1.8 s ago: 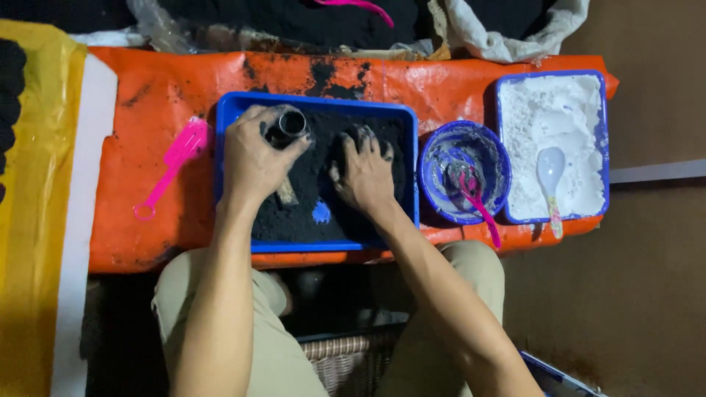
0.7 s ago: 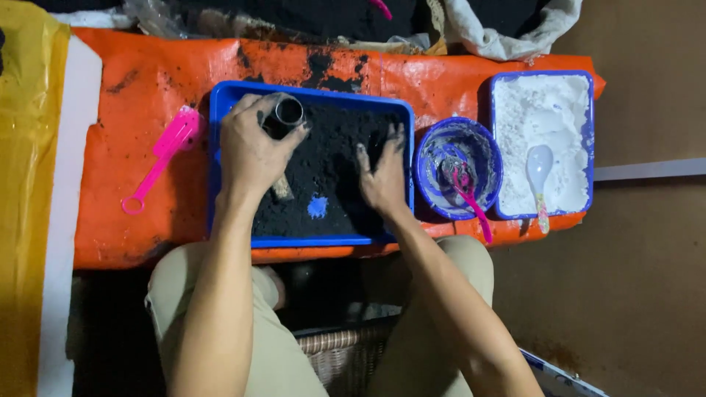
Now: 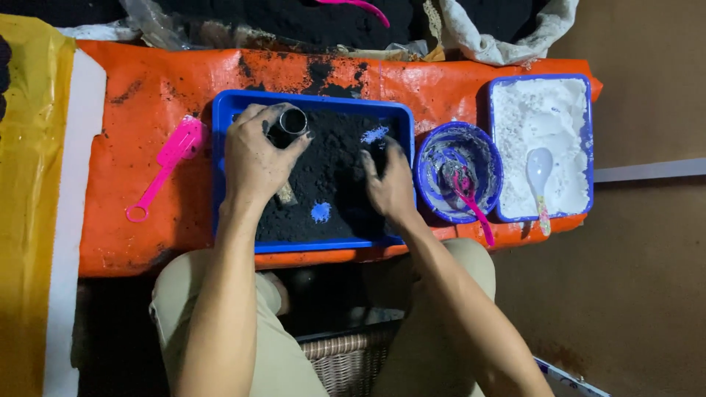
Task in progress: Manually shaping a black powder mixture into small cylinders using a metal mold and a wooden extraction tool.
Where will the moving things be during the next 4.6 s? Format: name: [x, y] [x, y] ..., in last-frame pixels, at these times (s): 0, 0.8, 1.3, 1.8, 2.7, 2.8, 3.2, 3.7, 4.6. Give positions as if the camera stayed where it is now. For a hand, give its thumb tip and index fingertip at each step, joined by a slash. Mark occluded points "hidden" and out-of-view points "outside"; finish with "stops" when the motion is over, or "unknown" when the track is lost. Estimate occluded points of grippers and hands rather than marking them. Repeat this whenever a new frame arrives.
metal cylindrical mold: [289, 126] [294, 126] [294, 128] [292, 129] [297, 129] [299, 133] [301, 134] [295, 129] [306, 135]
left hand: [304, 136]/[292, 108] [308, 136]/[297, 111] [307, 137]/[296, 111] [308, 140]/[295, 112] [314, 141]/[299, 115] [314, 143]/[300, 115] [316, 143]/[304, 119] [311, 137]/[296, 114] [320, 143]/[307, 120]
right hand: [358, 157]/[377, 149] [350, 187]/[393, 181] [315, 156]/[343, 126] [339, 155]/[342, 133] [340, 163]/[339, 155] [348, 165]/[346, 160] [349, 158]/[353, 149] [319, 186]/[316, 170] [348, 151]/[350, 130]

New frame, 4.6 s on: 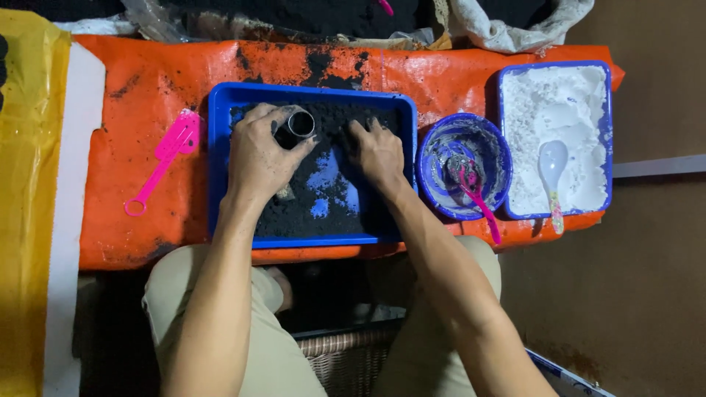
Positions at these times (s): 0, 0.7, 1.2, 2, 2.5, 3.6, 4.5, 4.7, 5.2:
metal cylindrical mold: [297, 128] [325, 152] [329, 160] stops
left hand: [311, 136]/[297, 112] [334, 164]/[332, 139] [330, 175]/[334, 152] stops
right hand: [347, 145]/[349, 123] [362, 154]/[375, 122] [374, 147]/[372, 132] [377, 158]/[389, 134] [374, 152]/[385, 141] [355, 137]/[363, 134] [342, 168]/[348, 129] [348, 156]/[348, 133] [344, 205]/[380, 156]

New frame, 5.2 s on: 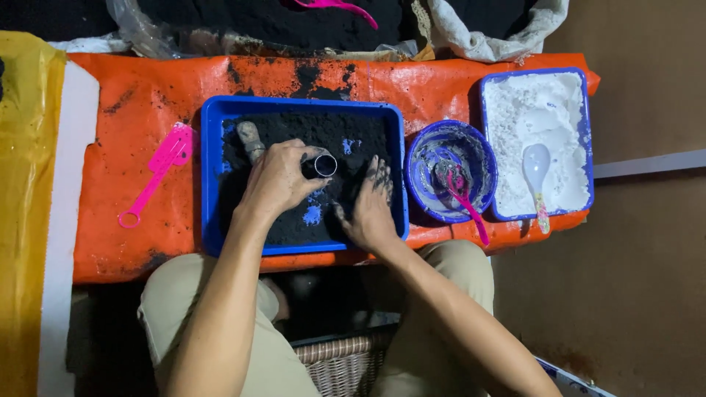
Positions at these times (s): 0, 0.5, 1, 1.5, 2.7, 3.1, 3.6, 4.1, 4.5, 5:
left hand: [321, 179]/[320, 157] [314, 174]/[315, 154] [320, 177]/[322, 155] [321, 178]/[323, 154] [321, 182]/[322, 158] [322, 181]/[323, 157] [323, 182]/[322, 158] [321, 182]/[322, 159] [305, 176]/[316, 167] [303, 173]/[316, 170]
right hand: [336, 209]/[370, 162] [329, 173]/[329, 130] [356, 159]/[357, 145] [353, 173]/[371, 147] [366, 179]/[369, 179] [361, 183]/[370, 169] [372, 168]/[369, 173] [353, 177]/[344, 162] [349, 186]/[338, 148] [347, 177]/[335, 156]

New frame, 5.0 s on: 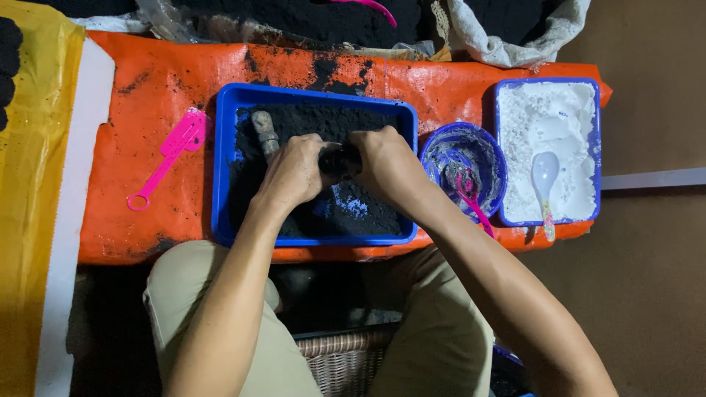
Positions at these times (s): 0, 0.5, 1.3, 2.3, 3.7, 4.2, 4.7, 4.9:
metal cylindrical mold: [332, 161] [332, 158] [335, 159] [332, 160] [337, 161] [340, 139] [282, 100] [291, 105]
left hand: [319, 166]/[332, 164] [317, 167]/[328, 163] [328, 170]/[332, 157] [323, 170]/[331, 158] [339, 174]/[336, 150] [352, 152]/[348, 131] [310, 107]/[291, 99] [314, 112]/[295, 101]
right hand: [362, 173]/[352, 151] [359, 167]/[345, 152] [372, 165]/[364, 146] [356, 165]/[349, 151] [379, 173]/[377, 169] [377, 165]/[380, 166] [318, 175]/[315, 157] [336, 167]/[331, 157]

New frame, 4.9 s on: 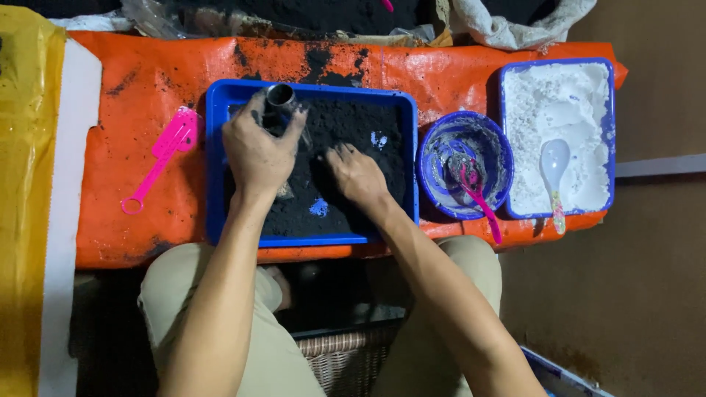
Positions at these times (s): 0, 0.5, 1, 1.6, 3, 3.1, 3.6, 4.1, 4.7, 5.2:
metal cylindrical mold: [279, 103] [295, 108] [299, 112] [301, 114] [303, 115] [302, 114] [304, 114] [305, 115] [303, 112] [299, 119]
left hand: [304, 109]/[284, 98] [316, 120]/[294, 106] stops
right hand: [334, 164]/[329, 153] [375, 180]/[373, 157] [374, 176]/[371, 170] [349, 160]/[351, 142] [359, 161]/[362, 154] [362, 163]/[363, 155] [378, 143]/[377, 127] [363, 149]/[373, 149] [323, 164]/[363, 126] [322, 148]/[382, 136]

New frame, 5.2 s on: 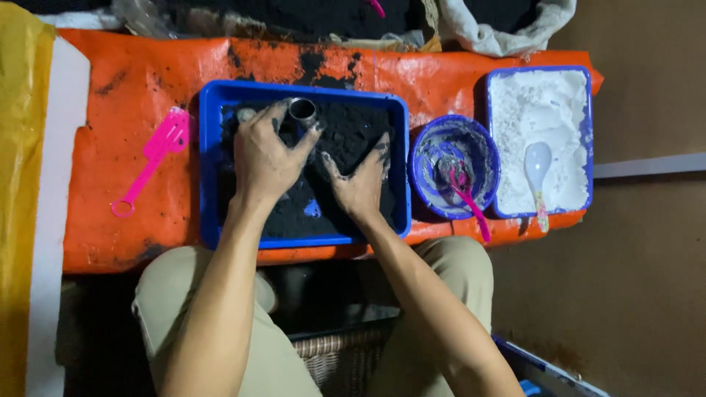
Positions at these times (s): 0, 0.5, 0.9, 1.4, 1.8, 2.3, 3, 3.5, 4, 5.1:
right hand: [320, 144]/[377, 133] [327, 141]/[339, 138] [326, 148]/[339, 145] [345, 159]/[350, 140] [333, 169]/[358, 138] [311, 156]/[316, 137] [320, 196]/[334, 148] [318, 176]/[321, 167] [320, 191]/[383, 160] [349, 163]/[359, 150]

